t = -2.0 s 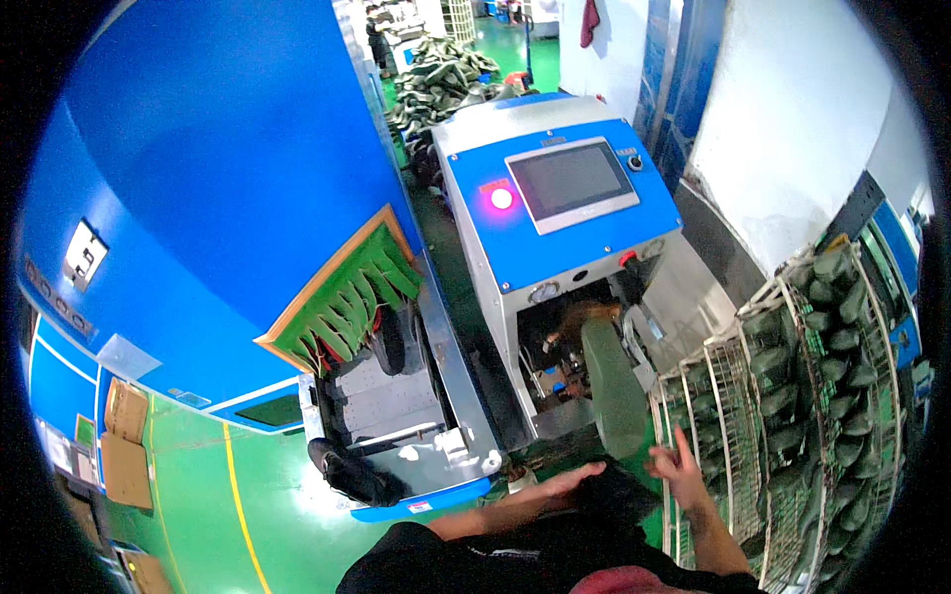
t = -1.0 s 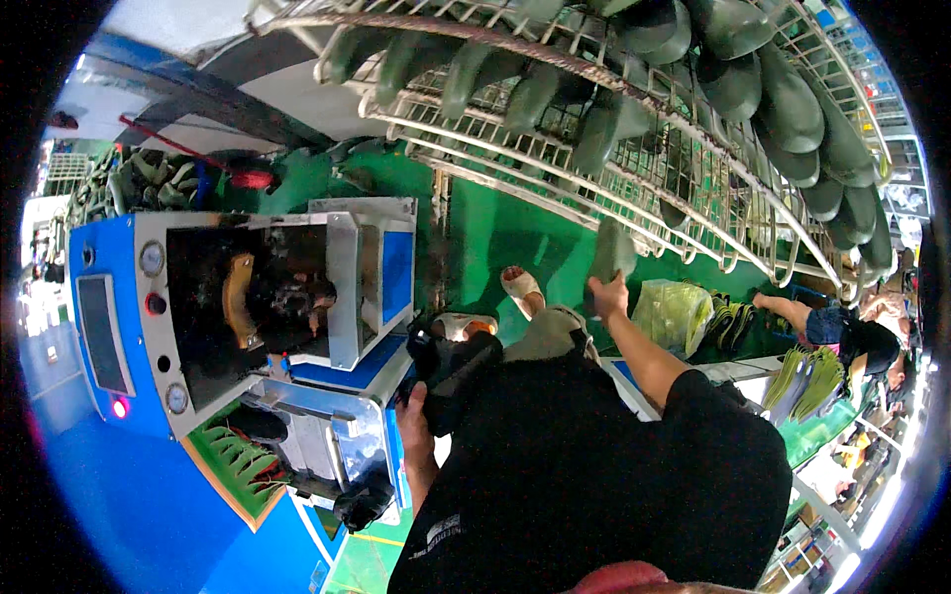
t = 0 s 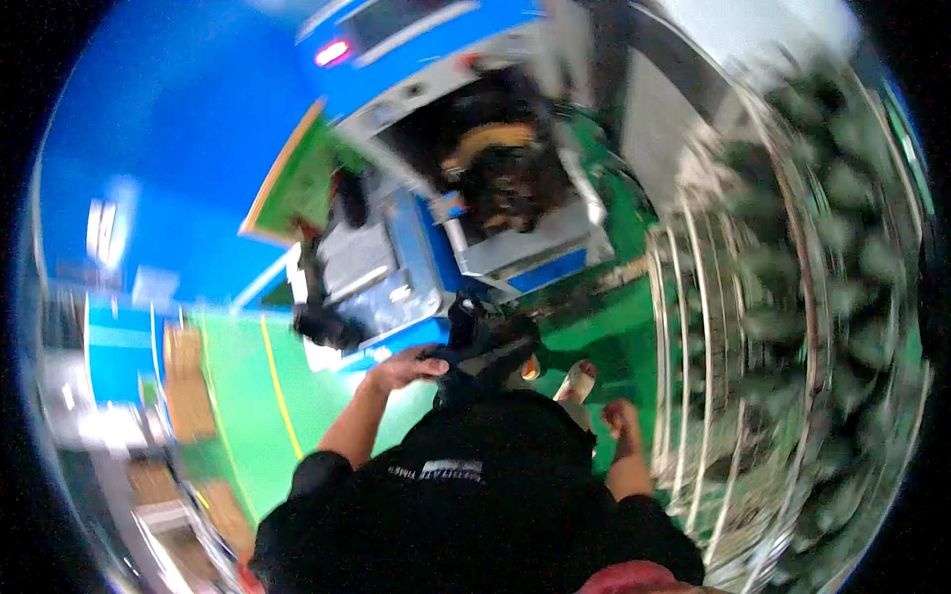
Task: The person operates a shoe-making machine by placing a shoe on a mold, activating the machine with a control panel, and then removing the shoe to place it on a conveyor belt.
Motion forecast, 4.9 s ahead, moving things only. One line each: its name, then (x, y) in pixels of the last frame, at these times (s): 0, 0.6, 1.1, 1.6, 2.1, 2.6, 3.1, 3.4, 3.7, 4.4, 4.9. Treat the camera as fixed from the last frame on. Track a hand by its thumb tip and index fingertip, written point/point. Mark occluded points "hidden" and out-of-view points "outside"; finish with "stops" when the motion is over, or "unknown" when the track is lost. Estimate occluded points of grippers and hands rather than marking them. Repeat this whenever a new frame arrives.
black and grey sneaker: (330, 327) (310, 318) (329, 407) outside outside hidden hidden hidden hidden hidden hidden
black and grey sneaker: (487, 353) (325, 292) (333, 386) outside outside hidden hidden hidden hidden hidden hidden
black and grey sneaker: (349, 198) (349, 198) (349, 198) (349, 198) (349, 198) (349, 198) (356, 204) (324, 271) (336, 290) (364, 280) (348, 274)
green shoe last: hidden hidden hidden hidden hidden hidden hidden hidden (327, 283) (370, 251) (364, 255)
left hand: (444, 365)/(442, 345) (368, 326)/(358, 327) (380, 403)/(371, 411) outside (440, 390)/(442, 390) (383, 215)/(359, 223) (370, 221)/(351, 213) (329, 290)/(328, 278) (375, 329)/(345, 318) (414, 316)/(398, 303) (381, 284)/(367, 277)
right hand: (612, 407)/(608, 412) (636, 304)/(638, 310) (575, 296)/(583, 298) (553, 290)/(560, 287) (469, 202)/(467, 198) (374, 113)/(377, 80) (382, 119)/(383, 82) (378, 114)/(380, 80) (375, 112)/(376, 79) (381, 104)/(372, 80) (372, 106)/(375, 79)

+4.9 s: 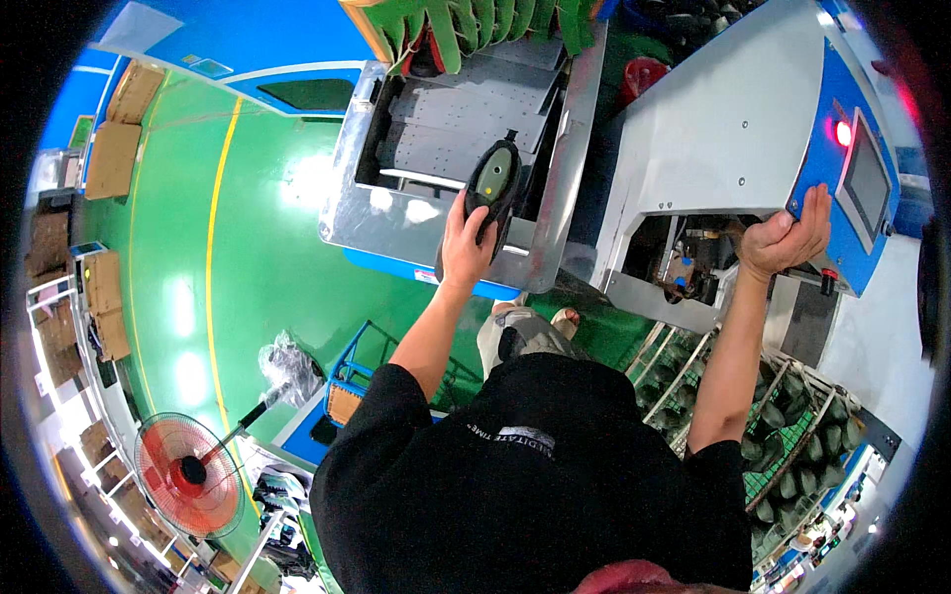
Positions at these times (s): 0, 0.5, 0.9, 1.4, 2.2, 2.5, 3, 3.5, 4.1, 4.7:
black and grey sneaker: (484, 208) (498, 202) (497, 246) (734, 402) (723, 411) (750, 452) (732, 420) (738, 422) (721, 424) (719, 393)
green shoe last: (495, 174) (489, 165) (467, 175) (691, 302) (712, 331) (751, 367) (740, 334) (754, 333) (745, 337) (707, 332)
left hand: (493, 226)/(484, 208) (496, 217)/(454, 187) (475, 229)/(456, 218) (630, 426)/(660, 342) (714, 415)/(710, 387) (682, 430)/(687, 411) (714, 352)/(718, 325) (686, 361)/(692, 344) (676, 397)/(677, 389) (666, 388)/(654, 374)
right hand: (792, 210)/(812, 185) (787, 211)/(810, 187) (682, 290)/(687, 273) (704, 344)/(703, 303) (730, 384)/(732, 348) (749, 406)/(751, 373) (755, 394)/(767, 355) (767, 396)/(772, 358) (744, 381)/(733, 350) (738, 366)/(744, 346)

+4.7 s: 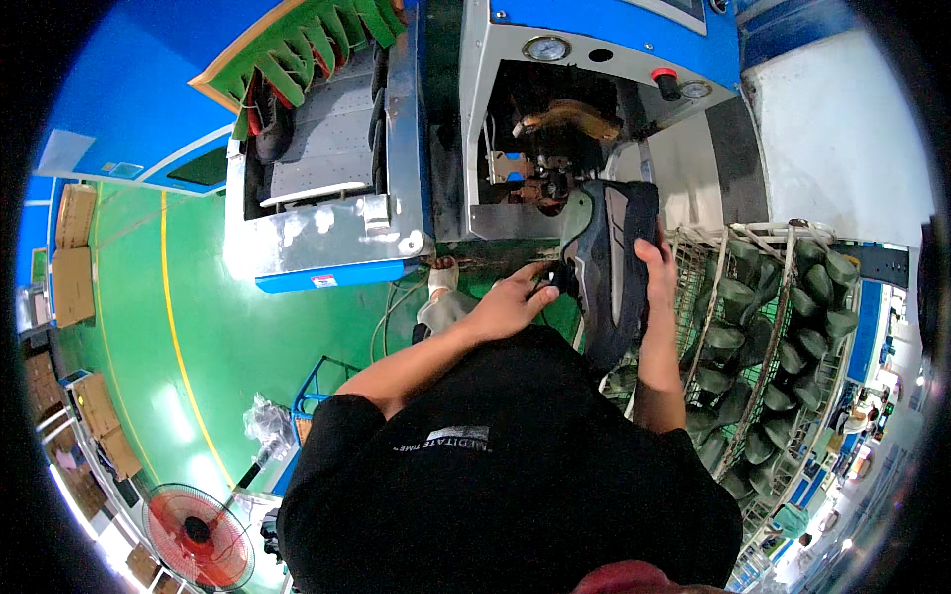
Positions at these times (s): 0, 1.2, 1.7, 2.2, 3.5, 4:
black and grey sneaker: (612, 270) (587, 188) (587, 180) (579, 259) (515, 315) (492, 345)
green shoe last: (576, 217) hidden hidden (582, 170) (562, 425) hidden
left hand: (554, 292)/(547, 287) (506, 249)/(513, 248) (468, 243)/(477, 248) (540, 230)/(558, 267) (521, 332)/(524, 300) (527, 360)/(516, 345)
right hand: (641, 241)/(648, 223) (556, 159)/(591, 118) (561, 166)/(597, 126) (549, 297)/(593, 261) (553, 408)/(545, 419) (580, 430)/(578, 438)

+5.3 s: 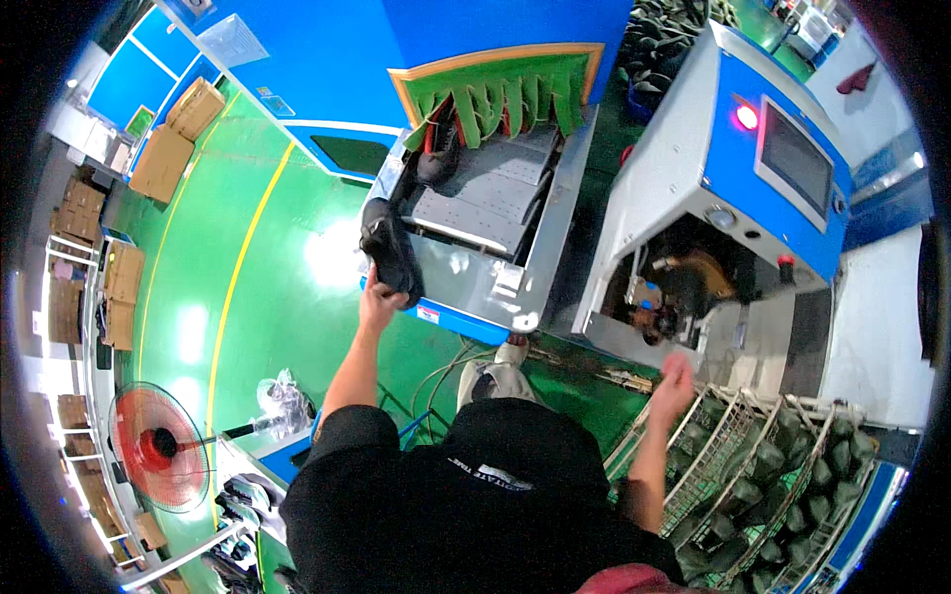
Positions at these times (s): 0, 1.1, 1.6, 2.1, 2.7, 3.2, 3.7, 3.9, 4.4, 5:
black and grey sneaker: (438, 156) (453, 157) (521, 158) (693, 349) (716, 403) (700, 385) (691, 376) (694, 376) (709, 394) (701, 419)
green shoe last: hidden hidden (492, 127) (691, 278) (738, 328) (710, 312) (695, 301) (699, 302) (713, 314) (703, 348)
left hand: (402, 298)/(389, 279) (467, 147)/(445, 140) (498, 169)/(498, 160) (583, 279)/(660, 301) (649, 300)/(642, 306) (609, 302)/(602, 292) (619, 322)/(621, 316) (623, 312)/(624, 305) (666, 364)/(663, 360) (682, 343)/(674, 345)
right hand: (677, 362)/(670, 359) (705, 214)/(750, 197) (711, 208)/(731, 182) (714, 353)/(704, 322) (737, 398)/(724, 374) (720, 379)/(733, 360) (712, 371)/(740, 342) (713, 370)/(736, 346) (720, 391)/(722, 365) (718, 403)/(707, 391)

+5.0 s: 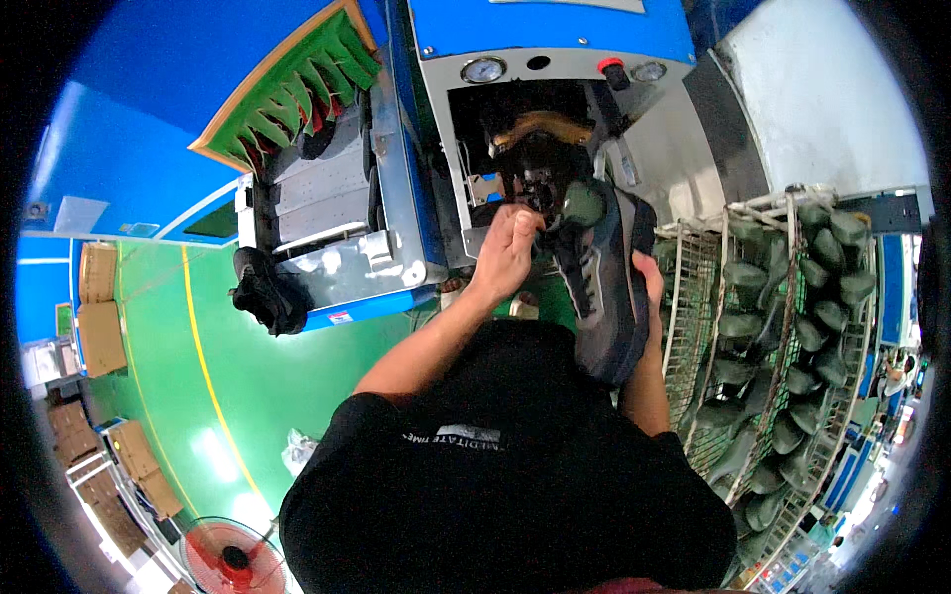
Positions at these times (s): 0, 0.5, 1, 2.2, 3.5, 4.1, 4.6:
black and grey sneaker: (609, 282) (609, 233) (575, 211) (577, 189) (488, 331) (583, 402) (584, 422)
green shoe last: (582, 203) (559, 197) hidden hidden (555, 269) (598, 474) hidden
left hand: (535, 216)/(539, 220) (523, 261)/(530, 287) (496, 258)/(506, 275) (488, 250)/(499, 264) (445, 290)/(451, 278) (564, 339)/(557, 334) (579, 369)/(567, 357)
right hand: (635, 250)/(615, 243) (615, 214)/(638, 167) (555, 191)/(581, 127) (554, 189)/(594, 140) (552, 328)/(578, 288) (581, 462)/(588, 478) (614, 442)/(613, 449)

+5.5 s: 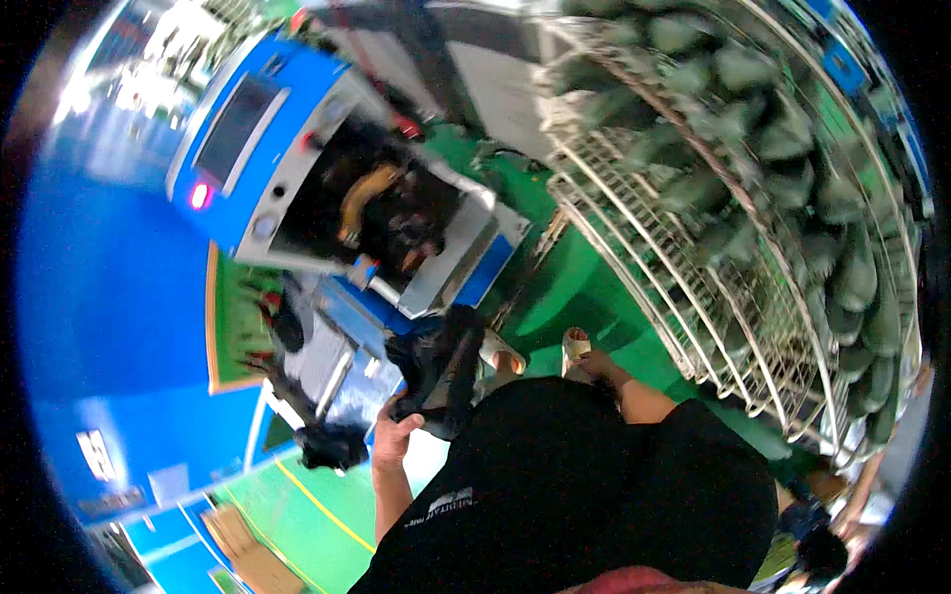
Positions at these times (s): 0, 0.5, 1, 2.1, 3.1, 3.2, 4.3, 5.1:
black and grey sneaker: (333, 444) (318, 453) (339, 457) outside outside outside outside hidden
black and grey sneaker: (441, 371) (299, 427) (313, 441) outside outside outside outside hidden
black and grey sneaker: (284, 322) (284, 322) (284, 322) (284, 322) (293, 332) (291, 334) (330, 383) (333, 380)
left hand: (419, 417)/(409, 392) (358, 432)/(344, 435) (358, 429)/(356, 440) (454, 480)/(459, 479) (311, 347)/(307, 356) (307, 355)/(303, 363) (369, 385)/(345, 399) (352, 376)/(335, 392)
right hand: (577, 363)/(582, 363) (563, 292)/(570, 294) (544, 270)/(550, 269) (392, 274)/(389, 269) (266, 219)/(253, 187) (265, 219)/(252, 188) (255, 216)/(239, 193) (259, 219)/(248, 188)

